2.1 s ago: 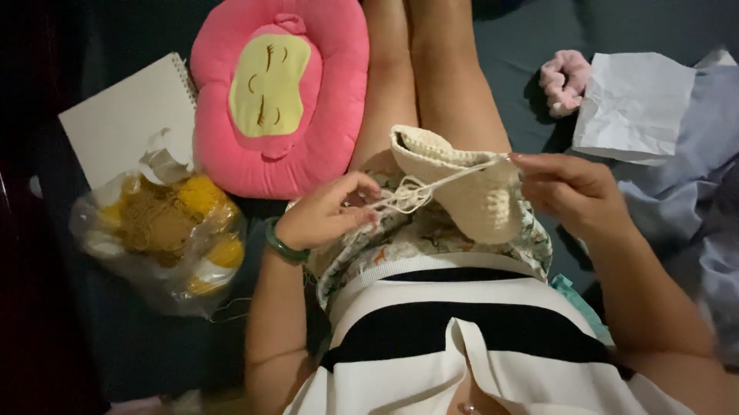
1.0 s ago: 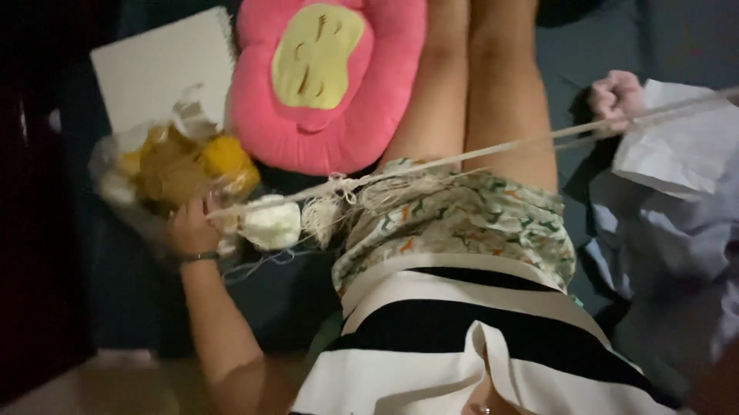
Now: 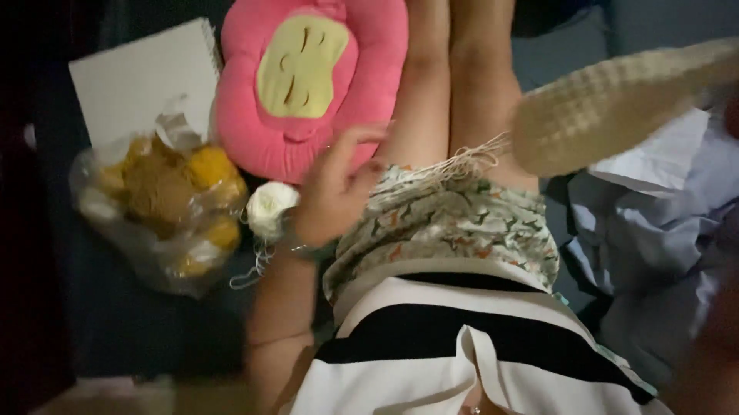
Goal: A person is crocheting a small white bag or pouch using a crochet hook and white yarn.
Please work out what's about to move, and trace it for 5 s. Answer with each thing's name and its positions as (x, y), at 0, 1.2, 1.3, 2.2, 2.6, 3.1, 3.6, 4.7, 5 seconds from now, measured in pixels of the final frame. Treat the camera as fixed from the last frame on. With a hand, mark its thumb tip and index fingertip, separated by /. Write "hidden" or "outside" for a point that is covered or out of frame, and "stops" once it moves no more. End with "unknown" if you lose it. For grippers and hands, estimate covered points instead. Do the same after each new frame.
cream crocheted pouch: hidden (514, 165) (493, 160) (536, 183) (525, 183) (525, 175) (517, 215) (530, 209) (530, 211)
metal crochet hook: hidden (535, 148) (522, 158) (556, 164) (543, 165) (569, 179) (573, 196) (612, 211) (605, 211)
loose white yarn strands: hidden (401, 156) (398, 177) (411, 170) (406, 180) (431, 171) (433, 170) (446, 163) (447, 164)
left hand: (374, 163)/(387, 134) (353, 153)/(352, 146) (391, 164)/(379, 147) (500, 200)/(513, 194) (535, 177)/(541, 145) (566, 174)/(570, 148) (558, 202)/(596, 154) (585, 214)/(630, 189) (587, 220)/(634, 189)

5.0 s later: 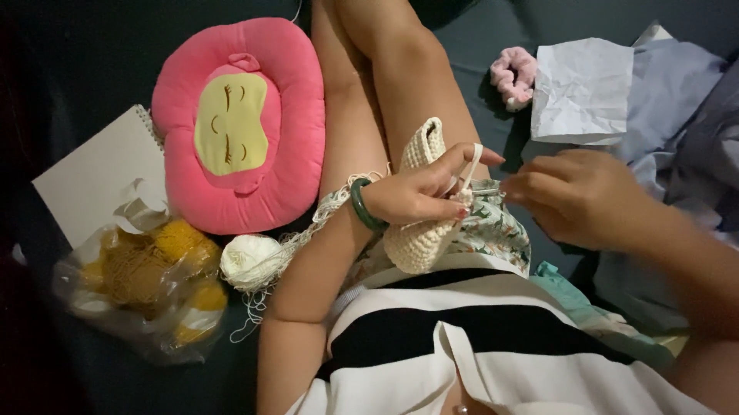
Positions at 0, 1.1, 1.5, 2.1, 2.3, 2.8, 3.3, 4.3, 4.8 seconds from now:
cream crocheted pouch: (420, 221) (425, 224) (405, 194) (413, 176) (411, 173) (392, 177) (375, 188) (371, 190) (381, 180)
metal crochet hook: (492, 190) (485, 184) (427, 182) (458, 151) (459, 154) (460, 162) (450, 157) (456, 163) (457, 149)
loose white yarn strands: (326, 210) (323, 213) (309, 234) (314, 222) (316, 218) (317, 224) (314, 232) stops
left hand: (471, 210)/(500, 165) (462, 201)/(482, 150) (432, 203)/(422, 137) (454, 168)/(454, 124) (449, 160)/(453, 121) (448, 168)/(451, 123) (446, 158)/(437, 136) (450, 167)/(437, 145) (444, 151)/(423, 98)
right hand: (510, 196)/(512, 192) (512, 192)/(487, 172) (458, 183)/(432, 175) (489, 155)/(468, 154) (496, 156)/(467, 154) (499, 178)/(464, 163) (480, 183)/(455, 165) (475, 176)/(460, 168) (465, 157)/(461, 158)

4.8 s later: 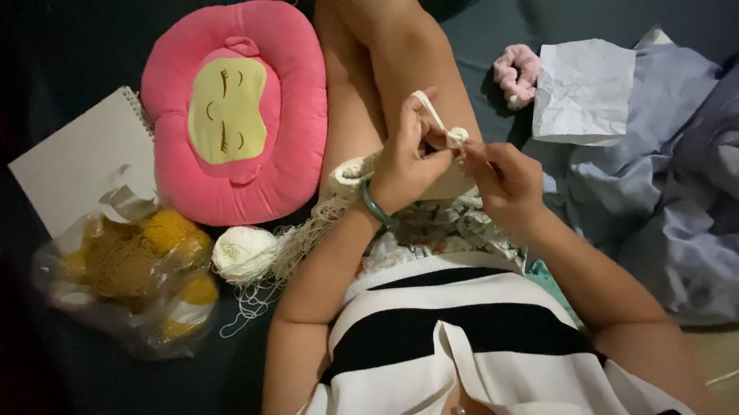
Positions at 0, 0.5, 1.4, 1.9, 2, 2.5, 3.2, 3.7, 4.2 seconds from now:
cream crocheted pouch: (387, 175) (409, 176) (432, 193) (415, 179) (415, 177) (439, 209) (441, 212) stops
metal crochet hook: (465, 146) (469, 149) (488, 166) (494, 157) (496, 153) (494, 165) (489, 174) (507, 171) (513, 172)
loose white yarn strands: (312, 231) (311, 225) (317, 223) (325, 221) (324, 222) (320, 219) (321, 220) (327, 215) (330, 216)
left hand: (452, 148)/(433, 93) (461, 160)/(442, 91) (470, 178)/(486, 125) (485, 173)/(493, 134) (479, 172)/(482, 127) (479, 176)/(489, 129) (485, 183)/(494, 130) (490, 181)/(500, 127) (492, 189)/(509, 136)
right hand: (473, 155)/(470, 156) (483, 164)/(469, 149) (512, 173)/(478, 155) (505, 161)/(488, 145) (500, 158)/(494, 143) (510, 167)/(502, 160) (510, 181)/(491, 167) (522, 176)/(526, 173) (536, 174)/(529, 169)

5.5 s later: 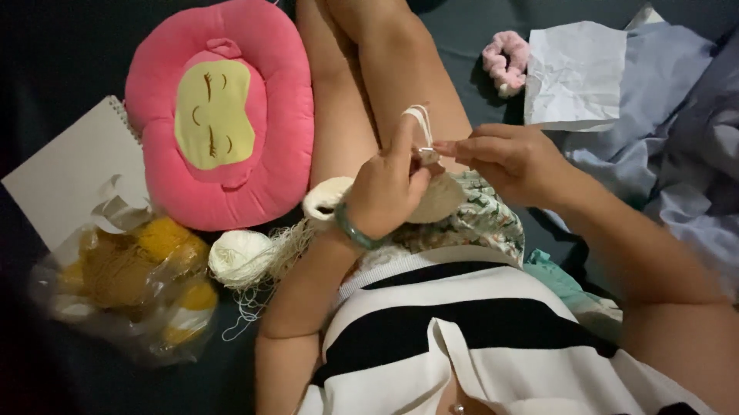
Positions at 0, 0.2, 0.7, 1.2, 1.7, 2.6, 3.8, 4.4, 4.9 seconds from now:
cream crocheted pouch: (398, 198) (408, 199) (406, 198) (398, 193) (379, 173) (407, 168) (390, 205) (382, 192) (389, 190)
metal crochet hook: (436, 150) (437, 150) (459, 153) (452, 156) (433, 134) (448, 112) (439, 149) (416, 132) (428, 127)
loose white yarn strands: (293, 242) (290, 241) (297, 237) (296, 238) (292, 240) (392, 181) (292, 235) (394, 174) (398, 161)
left hand: (430, 173)/(420, 110) (428, 179)/(426, 105) (441, 171)/(438, 104) (433, 160)/(423, 98) (412, 136)/(392, 84) (431, 114)/(447, 58) (419, 131)/(437, 100) (408, 112)/(424, 98) (415, 111)/(436, 75)
right hand: (464, 152)/(444, 149) (464, 154)/(445, 148) (482, 160)/(461, 150) (487, 163)/(461, 158) (468, 158)/(435, 141) (470, 117)/(448, 108) (475, 172)/(440, 157) (442, 150)/(417, 135) (457, 150)/(429, 131)

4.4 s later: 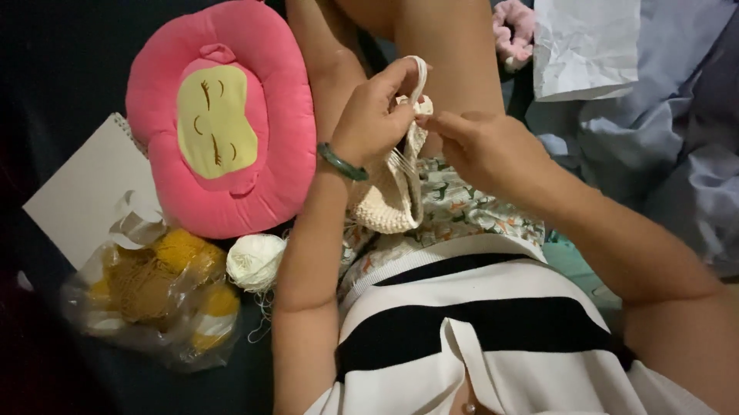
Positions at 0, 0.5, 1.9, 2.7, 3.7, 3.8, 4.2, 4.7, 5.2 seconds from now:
cream crocheted pouch: (390, 184) (397, 182) (389, 190) (400, 193) (394, 204) (394, 204) (389, 211) (384, 209) (398, 208)
metal crochet hook: (420, 119) (432, 112) (424, 113) (440, 111) (435, 120) (436, 121) (433, 121) (445, 122) (447, 123)
loose white yarn strands: (401, 165) (404, 150) (397, 160) (415, 169) (406, 175) (406, 175) (410, 192) (401, 190) (298, 238)
left hand: (410, 99)/(426, 82) (418, 96)/(436, 56) (409, 105)/(419, 51) (425, 105)/(408, 44) (420, 113)/(417, 46) (421, 113)/(421, 47) (428, 129)/(431, 61) (428, 134)/(432, 65) (433, 141)/(429, 79)
right hand: (449, 136)/(422, 122) (465, 133)/(434, 116) (442, 132)/(426, 120) (451, 121)/(446, 120) (472, 124)/(437, 122) (472, 124)/(436, 121) (474, 122)/(433, 120) (461, 125)/(434, 121) (453, 131)/(433, 103)

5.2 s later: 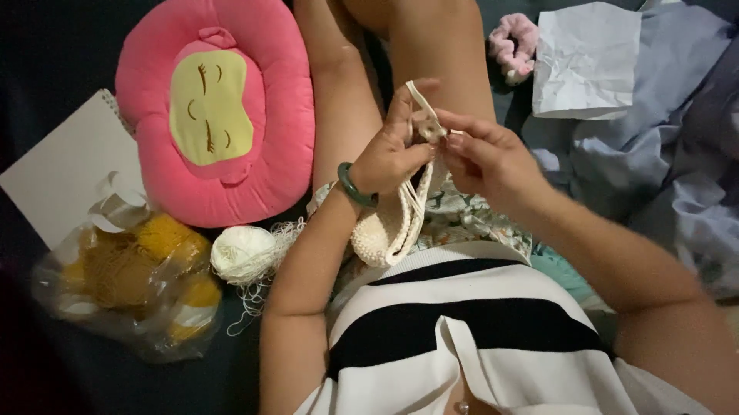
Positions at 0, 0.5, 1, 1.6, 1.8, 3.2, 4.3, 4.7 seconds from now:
cream crocheted pouch: (393, 213) (391, 212) (399, 207) (399, 204) (386, 212) (401, 152) (404, 153) (409, 152)
metal crochet hook: (448, 133) (436, 121) (472, 129) (479, 140) (474, 153) (483, 146) (493, 159) (466, 125)
loose white yarn strands: (289, 236) (282, 241) (280, 237) (390, 195) (374, 202) (324, 202) stops
left hand: (432, 149)/(433, 87) (427, 154)/(425, 99) (444, 138)/(448, 77) (445, 155)/(477, 88) (439, 170)/(480, 111) (463, 158)/(467, 97) (472, 176)/(484, 107) (468, 141)/(443, 74)
right hand: (453, 142)/(436, 112) (448, 140)/(431, 110) (484, 133)/(483, 123) (502, 140)/(497, 137) (496, 152)/(492, 148) (500, 149)/(494, 144) (519, 165)/(500, 155) (477, 139)/(463, 115)

